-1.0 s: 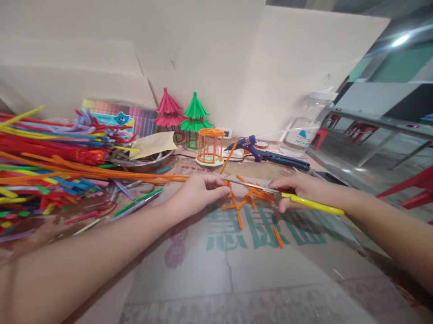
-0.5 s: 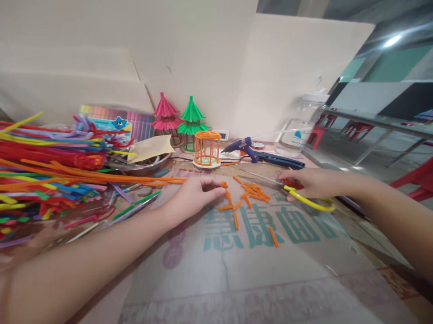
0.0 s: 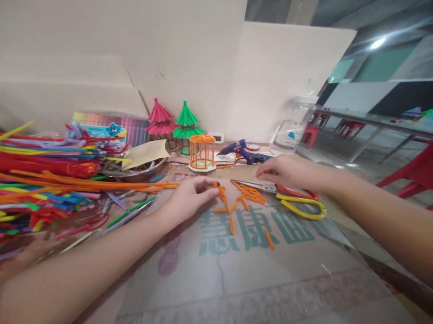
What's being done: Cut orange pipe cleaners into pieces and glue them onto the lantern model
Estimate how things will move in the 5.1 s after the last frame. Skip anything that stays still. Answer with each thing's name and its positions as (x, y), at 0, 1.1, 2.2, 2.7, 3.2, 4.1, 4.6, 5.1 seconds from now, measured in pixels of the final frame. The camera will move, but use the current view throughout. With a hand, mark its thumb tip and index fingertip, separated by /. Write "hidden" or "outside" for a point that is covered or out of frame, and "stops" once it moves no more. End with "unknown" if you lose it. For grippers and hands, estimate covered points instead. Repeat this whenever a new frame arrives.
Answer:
scissors with yellow and red handles: (279, 192) (279, 192) (279, 192) (279, 192) (279, 192) hidden hidden (285, 185)
orange pipe cleaner: (224, 167) (222, 164) (224, 173) (224, 179) (223, 180) (221, 174) (221, 173) (219, 176)
left hand: (221, 191)/(221, 188) (220, 190)/(220, 193) (222, 191)/(226, 199) (224, 193)/(226, 202) (224, 195)/(226, 204) (222, 193)/(224, 201) stops

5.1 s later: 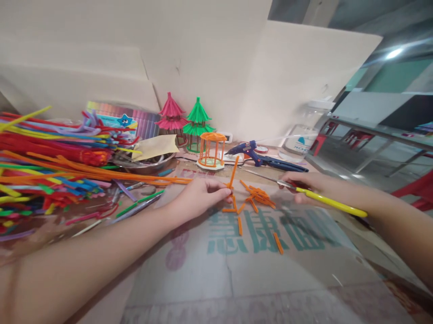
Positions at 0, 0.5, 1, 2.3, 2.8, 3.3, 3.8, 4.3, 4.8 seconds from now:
scissors with yellow and red handles: (298, 189) (286, 200) (283, 200) (283, 202) (289, 184) hidden hidden hidden (286, 194)
left hand: (231, 191)/(231, 202) (234, 195)/(234, 204) (232, 193)/(232, 203) (232, 194)/(232, 204) (231, 192)/(231, 197) (230, 190)/(232, 184) (233, 192)/(231, 198) (232, 190)/(231, 191) (229, 187)/(227, 189)
right hand: (291, 200)/(280, 188) (280, 213)/(273, 204) (279, 214)/(270, 205) (273, 216)/(274, 210) (280, 194)/(280, 189) unknown

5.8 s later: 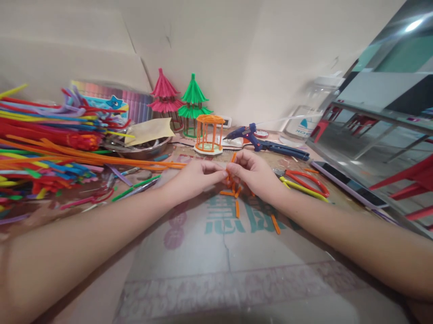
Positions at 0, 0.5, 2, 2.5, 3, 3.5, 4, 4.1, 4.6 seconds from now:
right hand: (225, 166)/(233, 167) (225, 165)/(233, 169) (268, 167)/(264, 162) (287, 178)/(275, 169) unknown

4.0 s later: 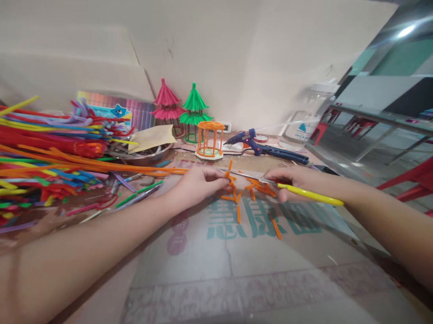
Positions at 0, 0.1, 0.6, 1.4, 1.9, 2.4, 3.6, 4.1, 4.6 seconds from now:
scissors with yellow and red handles: (279, 185) (279, 185) (278, 186) (278, 187) (285, 178) (291, 184) (296, 176) stops
left hand: (231, 183)/(233, 188) (231, 184)/(233, 189) (231, 183)/(233, 189) (232, 183)/(232, 190) (231, 183)/(231, 190) (229, 179)/(229, 169) (224, 169)/(224, 172) (225, 168)/(222, 176) (228, 174)/(222, 187)
right hand: (272, 200)/(266, 190) (272, 200)/(266, 190) (272, 200)/(267, 191) (270, 199)/(266, 192) (277, 190)/(274, 184) (298, 187)/(288, 181) (223, 169)/(225, 173) (225, 167)/(228, 170) (357, 170)/(336, 183)

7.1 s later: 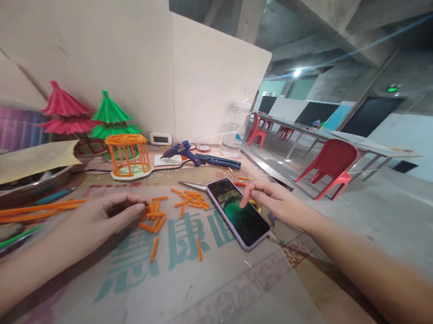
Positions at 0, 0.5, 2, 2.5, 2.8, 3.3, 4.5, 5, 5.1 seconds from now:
smartphone in purple case: (237, 212) (236, 212) (229, 202) (252, 178) (258, 181) (267, 186) stops
left hand: (153, 206)/(148, 208) (151, 208)/(150, 207) (151, 210)/(150, 211) (151, 210)/(152, 213) (149, 210)/(151, 214) (146, 212)/(151, 217) unknown
right hand: (249, 191)/(245, 202) (239, 244)/(235, 187) (236, 219)/(229, 183) (253, 192)/(254, 167) (257, 188)/(261, 170) (225, 188)/(224, 178) (162, 213)/(155, 212) stops

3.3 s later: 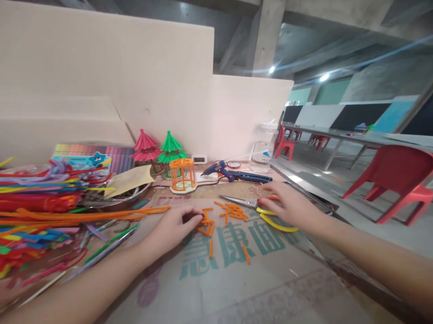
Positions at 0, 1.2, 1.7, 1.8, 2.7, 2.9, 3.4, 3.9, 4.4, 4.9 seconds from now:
orange lantern model: (183, 176) hidden (183, 177) (182, 177) (196, 190) stops
bunch of short orange pipe cleaner pieces: (232, 212) (232, 212) (232, 212) (232, 212) (232, 212) (232, 212) (216, 233) (208, 230) (212, 231) (212, 231)
right hand: (262, 199)/(260, 190) (212, 218)/(206, 217) (211, 217)/(206, 216) (211, 217)/(206, 215) (225, 191)/(219, 192) (238, 190)/(233, 191) (225, 226)/(214, 224) (222, 247)/(228, 248) (232, 177)/(230, 169) (220, 179)/(221, 173)

